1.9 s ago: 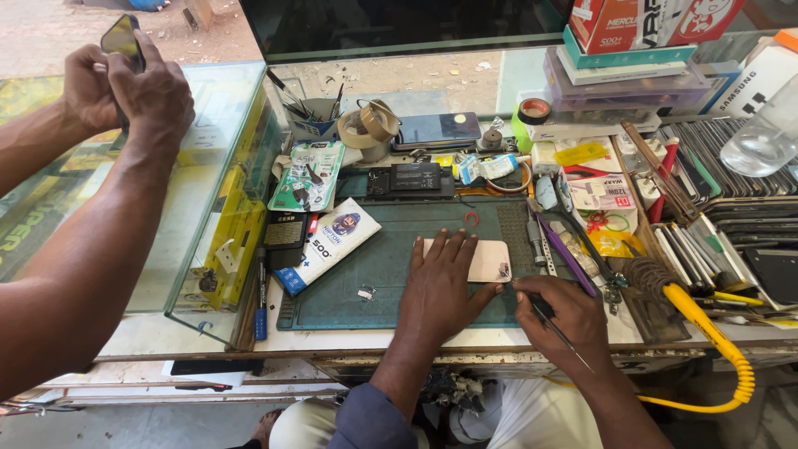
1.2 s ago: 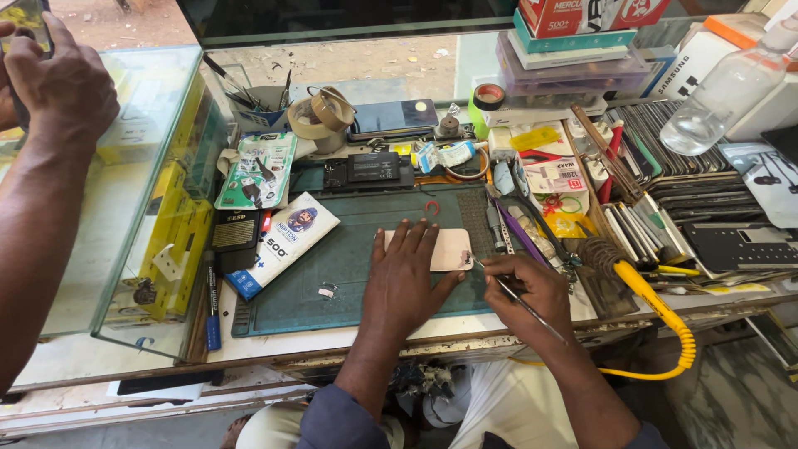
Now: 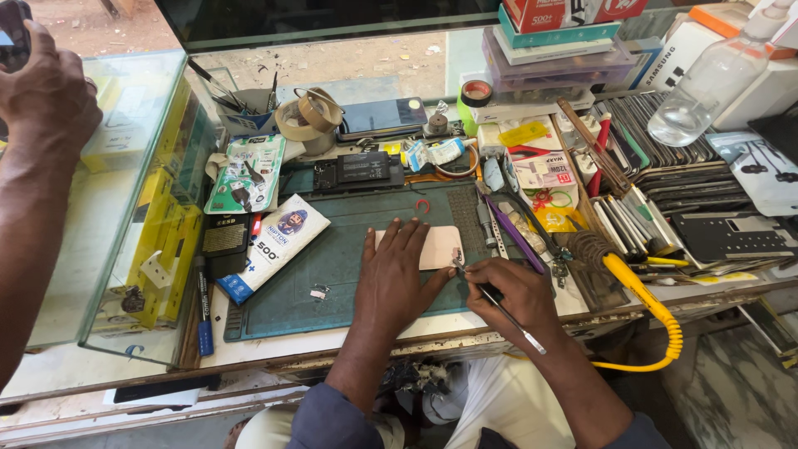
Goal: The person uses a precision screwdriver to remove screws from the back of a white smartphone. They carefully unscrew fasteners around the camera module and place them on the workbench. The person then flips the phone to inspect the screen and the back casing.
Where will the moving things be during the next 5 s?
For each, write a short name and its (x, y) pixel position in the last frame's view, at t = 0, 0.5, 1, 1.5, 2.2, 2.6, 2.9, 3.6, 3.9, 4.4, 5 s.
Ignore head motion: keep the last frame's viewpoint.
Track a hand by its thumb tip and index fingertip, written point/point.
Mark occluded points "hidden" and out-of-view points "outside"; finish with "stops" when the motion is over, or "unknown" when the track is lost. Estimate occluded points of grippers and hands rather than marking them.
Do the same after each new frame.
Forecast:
thin metal precision tool: (500, 308) (506, 308) (505, 301) (504, 305) (505, 300) (504, 303) (502, 307) (515, 296) (518, 295) (522, 299) (517, 284)
right hand: (471, 291)/(473, 277) (476, 291)/(477, 277) (474, 285)/(478, 271) (472, 287)/(477, 275) (475, 287)/(476, 272) (474, 293)/(476, 278) (472, 291)/(476, 280) (480, 281)/(480, 265) (484, 280)/(482, 264) (487, 278)/(487, 265) (485, 266)/(488, 258)

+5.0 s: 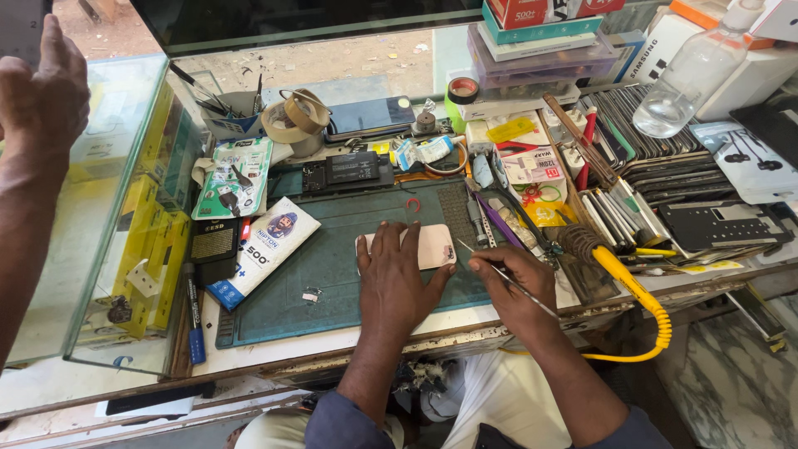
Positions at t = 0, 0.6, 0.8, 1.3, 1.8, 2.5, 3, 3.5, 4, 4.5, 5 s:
thin metal precision tool: (507, 279) (509, 221) (496, 224) (497, 227) (496, 229) (495, 232) (485, 232) (484, 231) (487, 238) (490, 240) (492, 242)
right hand: (475, 263)/(477, 254) (481, 232)/(478, 232) (470, 237)/(469, 234) (470, 239)/(469, 238) (471, 244)/(467, 242) (468, 243)/(468, 241) (466, 244)/(464, 243) stops

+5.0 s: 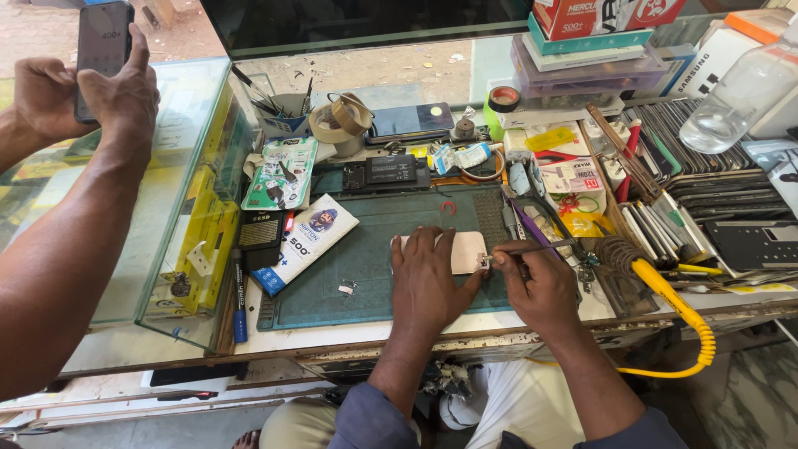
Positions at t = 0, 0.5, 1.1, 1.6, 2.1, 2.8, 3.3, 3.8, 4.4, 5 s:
thin metal precision tool: (530, 249) (558, 249) (534, 298) (531, 300) (523, 301) (520, 306) (524, 304) stops
right hand: (500, 254)/(501, 249) (514, 248)/(510, 243) (500, 275)/(505, 264) (496, 278)/(506, 269) (496, 281)/(504, 270) (494, 283)/(501, 273) (496, 282)/(502, 268) (502, 278)/(510, 268) stops

